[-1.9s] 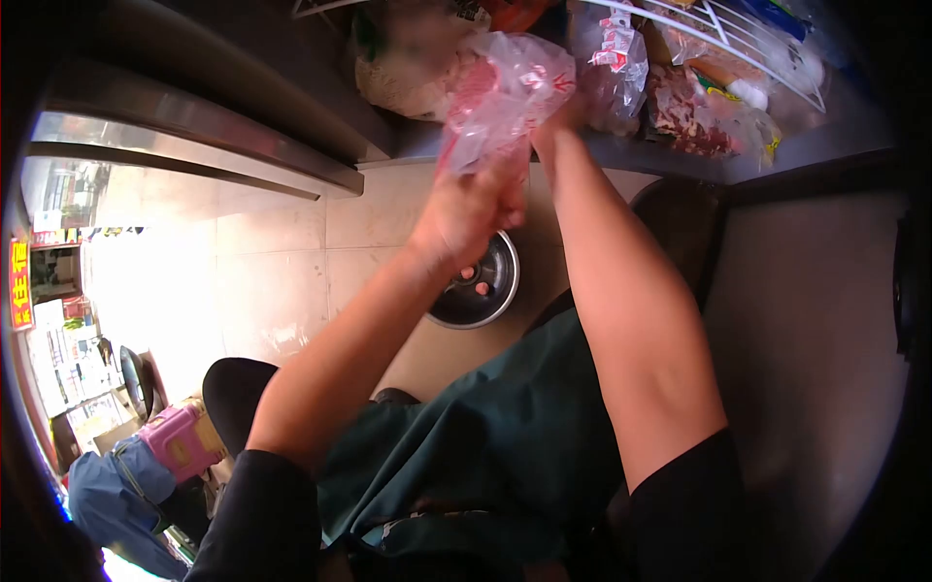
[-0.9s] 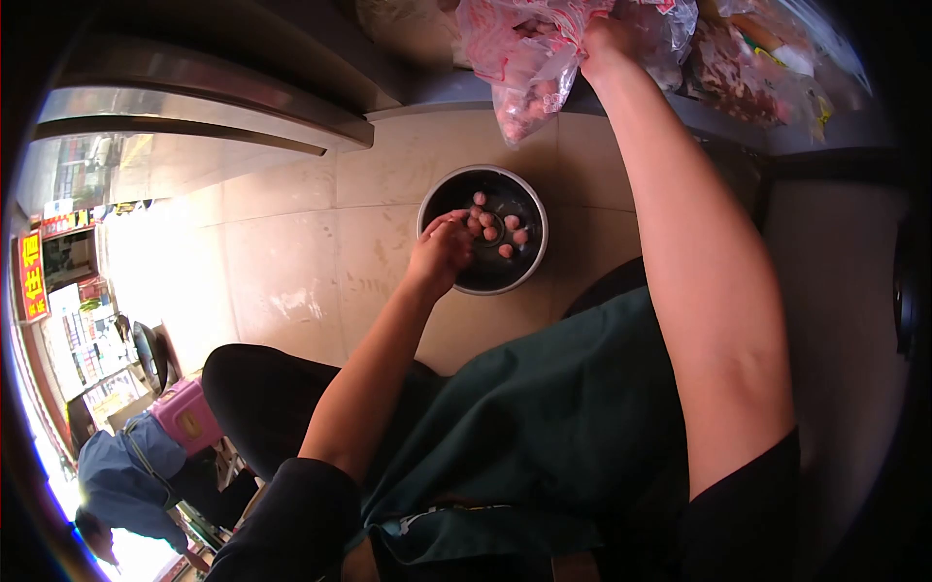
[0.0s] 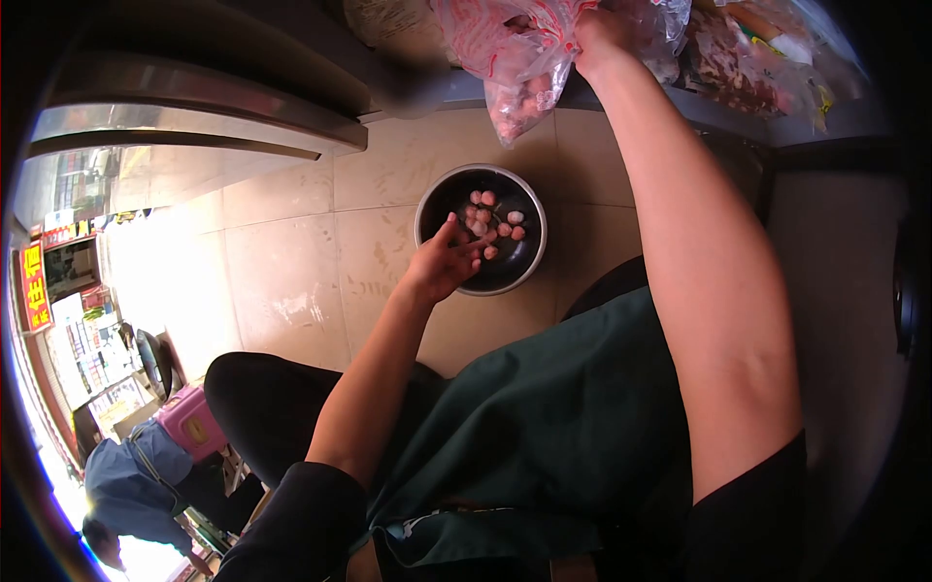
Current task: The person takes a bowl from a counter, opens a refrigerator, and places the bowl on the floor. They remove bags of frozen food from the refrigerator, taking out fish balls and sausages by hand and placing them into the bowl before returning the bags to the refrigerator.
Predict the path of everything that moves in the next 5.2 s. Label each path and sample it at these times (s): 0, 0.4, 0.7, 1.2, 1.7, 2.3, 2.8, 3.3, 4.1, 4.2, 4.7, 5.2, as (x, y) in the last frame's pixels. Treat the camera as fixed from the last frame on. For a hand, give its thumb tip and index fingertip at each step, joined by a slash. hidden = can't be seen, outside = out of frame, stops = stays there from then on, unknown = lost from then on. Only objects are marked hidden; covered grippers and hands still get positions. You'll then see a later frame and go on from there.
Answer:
red-printed bag of pink meatballs: (517, 55) (518, 36) (510, 21) outside outside outside (545, 8) (548, 17) outside outside (541, 10) (505, 2)
left hand: (451, 212)/(477, 212) (476, 204)/(454, 179) (572, 116)/(538, 60) (537, 77)/(509, 41) (496, 26)/outside (578, 37)/(581, 13) outside (566, 14)/outside (604, 25)/(601, 3) (600, 25)/(597, 2) (554, 8)/outside (491, 28)/outside
right hand: (581, 11)/(574, 8) (565, 17)/(562, 11) (565, 17)/(547, 7) (600, 5)/(587, 7) (638, 25)/(634, 12) (697, 7)/outside outside outside outside outside outside outside

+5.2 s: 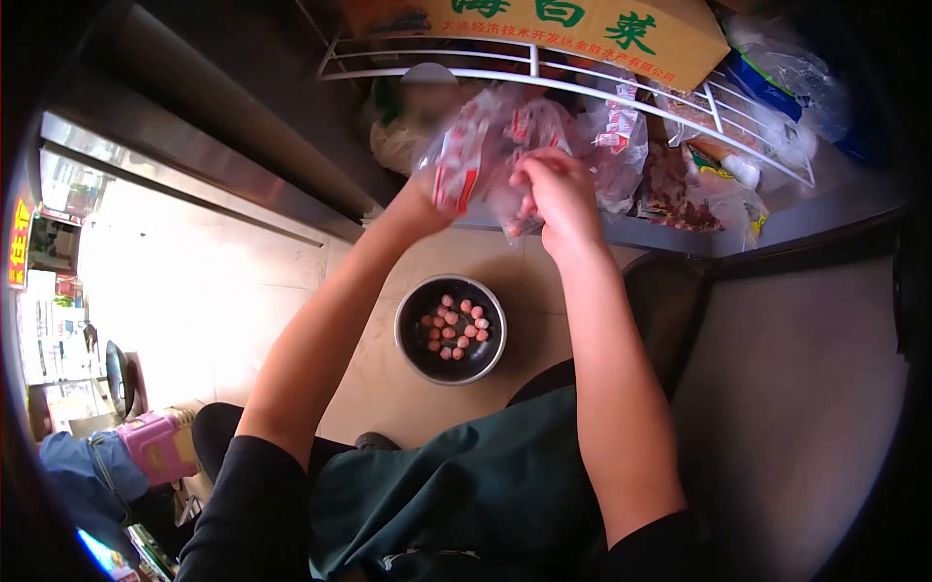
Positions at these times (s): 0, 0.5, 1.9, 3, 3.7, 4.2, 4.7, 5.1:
red-printed bag of pink meatballs: (495, 150) (515, 149) (539, 122) (526, 181) stops
blue-lettered bag of white fish balls: (615, 153) (615, 153) (615, 153) (609, 163) (608, 159) (604, 153) (594, 156) (595, 177)
handful of pink meatballs: hidden (450, 252) (464, 325) hidden hidden hidden hidden hidden
frozen clump of white fish balls: hidden hidden hidden hidden hidden hidden (541, 178) (493, 229)
left hand: (480, 181)/(490, 137) (448, 240)/(464, 244) (472, 333)/(483, 317) (584, 143)/(586, 143) (605, 164)/(595, 154) (580, 166)/(578, 165) (564, 195)/(552, 165) (500, 254)/(498, 210)
right hand: (535, 159)/(531, 160) (542, 143)/(525, 139) (516, 148)/(539, 125) (684, 210)/(676, 212) stops

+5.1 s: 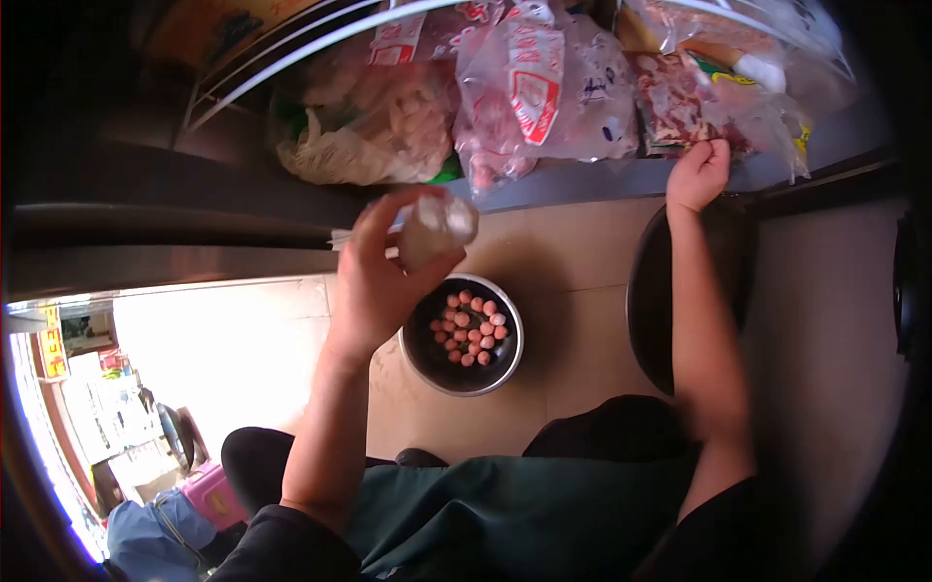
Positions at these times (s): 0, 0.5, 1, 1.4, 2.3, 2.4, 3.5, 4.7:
frozen clump of white fish balls: (437, 230) (445, 344) (457, 322) (455, 329) (503, 306) (506, 306) (521, 311) (519, 312)
left hand: (456, 259)/(437, 202) (438, 340)/(444, 321) (432, 312)/(448, 320) (418, 314)/(445, 302) (396, 323)/(416, 326) (397, 324)/(414, 328) (389, 330)/(403, 326) (392, 332)/(402, 328)
right hand: (706, 140)/(700, 144) (489, 298)/(490, 291) (451, 322)/(448, 317) (469, 302)/(457, 300) (522, 280)/(491, 283) (525, 280)/(494, 283) (540, 284)/(507, 287) (537, 284)/(506, 285)

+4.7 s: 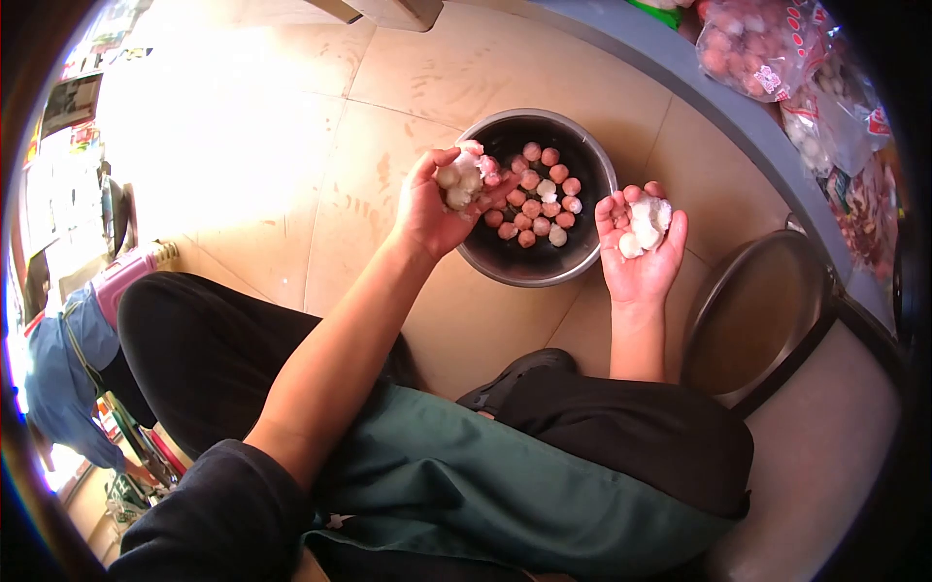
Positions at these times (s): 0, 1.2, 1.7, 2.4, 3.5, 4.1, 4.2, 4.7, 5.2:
frozen clump of white fish balls: (645, 226) (618, 229) (572, 227) (560, 198) (562, 197) (547, 223) stops
left hand: (454, 149)/(476, 151) (466, 163)/(499, 143) (502, 147)/(486, 185) (480, 141)/(467, 179) (466, 144)/(458, 175) (491, 130)/(477, 169) (551, 140)/(542, 193) (665, 477)/(676, 476) (576, 524)/(584, 526)
right hand: (683, 210)/(654, 185) (659, 210)/(624, 191) (606, 198)/(572, 197) (551, 190)/(545, 189) (546, 214)/(532, 162) (576, 198)/(550, 155) (633, 192)/(572, 161) (702, 401)/(692, 389) (613, 483)/(615, 476)

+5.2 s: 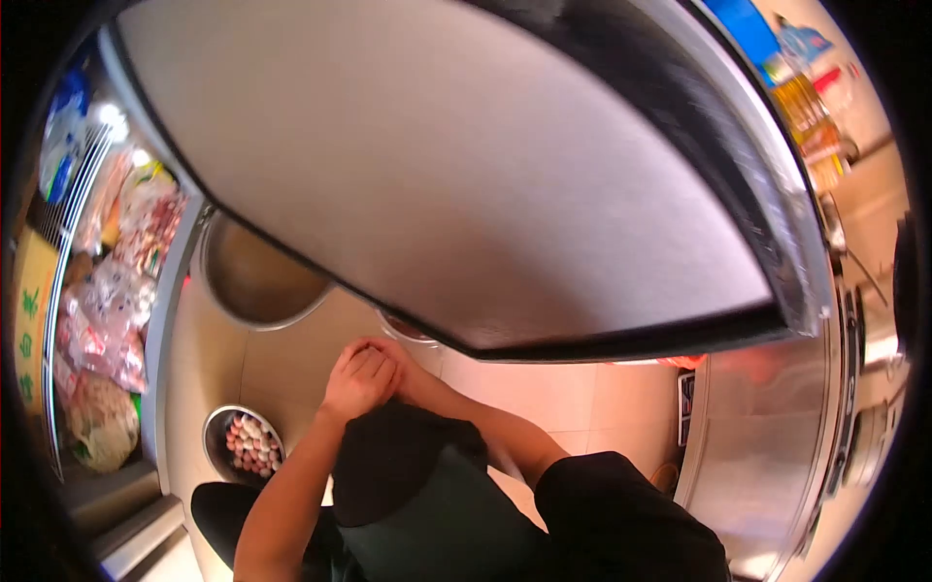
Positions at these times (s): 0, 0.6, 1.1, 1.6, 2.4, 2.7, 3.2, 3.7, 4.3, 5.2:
blue-lettered bag of white fish balls: (114, 298) (114, 298) (114, 298) (118, 301) (126, 292) (128, 292) (125, 292) (120, 293) (113, 305) (116, 322)
left hand: (394, 372)/(390, 365) (171, 348)/(165, 352) (180, 454)/(179, 454) (112, 346)/(113, 340) (137, 309)/(136, 306) (139, 303)/(138, 299) (141, 298)/(141, 291) (138, 297)/(140, 286) (124, 310)/(130, 293) (102, 333)/(103, 314)
right hand: (370, 343)/(358, 349) (757, 314)/(743, 328) (564, 416)/(570, 427) (200, 322)/(198, 337) (253, 356)/(245, 364) (242, 356)/(235, 366) (158, 333)/(158, 337) (139, 305)/(140, 305) (135, 304)/(130, 290) (127, 308)/(121, 302)

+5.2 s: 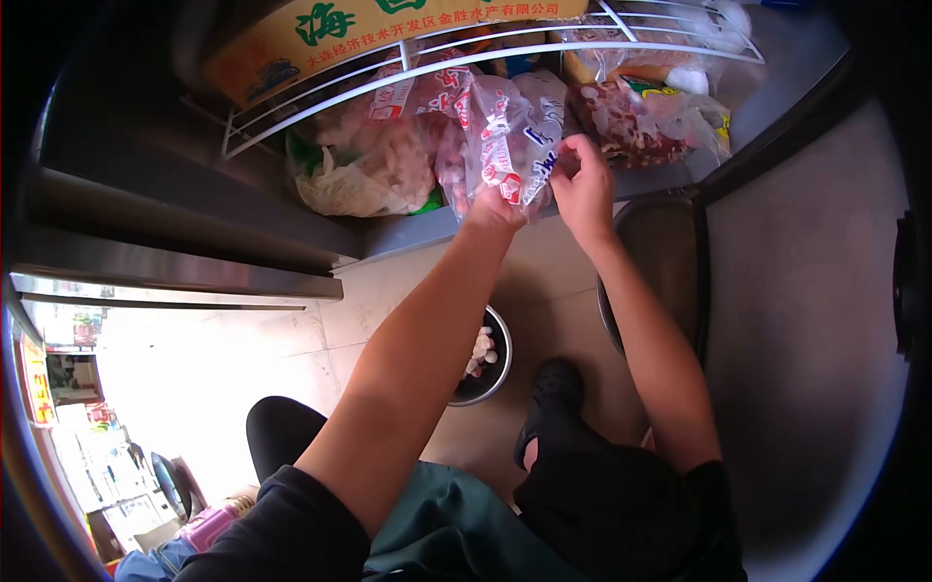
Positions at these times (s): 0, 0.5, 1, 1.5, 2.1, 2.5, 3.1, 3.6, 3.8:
blue-lettered bag of white fish balls: (517, 138) (517, 146) (522, 159) (511, 145) (494, 169) (498, 172) (492, 166) (512, 171) (512, 171)
handful of loose white fish balls: hidden hidden hidden hidden (515, 232) (512, 241) (480, 261) (417, 361) (425, 368)
left hand: (499, 129)/(527, 120) (496, 154)/(521, 144) (503, 187)/(526, 180) (505, 172)/(506, 158) (489, 179)/(503, 170) (506, 182)/(522, 178) (458, 229)/(477, 220) (409, 336)/(428, 325) (424, 349)/(433, 335)
right hand: (559, 160)/(564, 149) (568, 154)/(567, 145) (558, 194)/(563, 195) (540, 163)/(542, 167) (524, 157)/(489, 141) (472, 176)/(453, 189) (456, 112)/(456, 112) (486, 345)/(480, 361) (480, 349)/(471, 362)

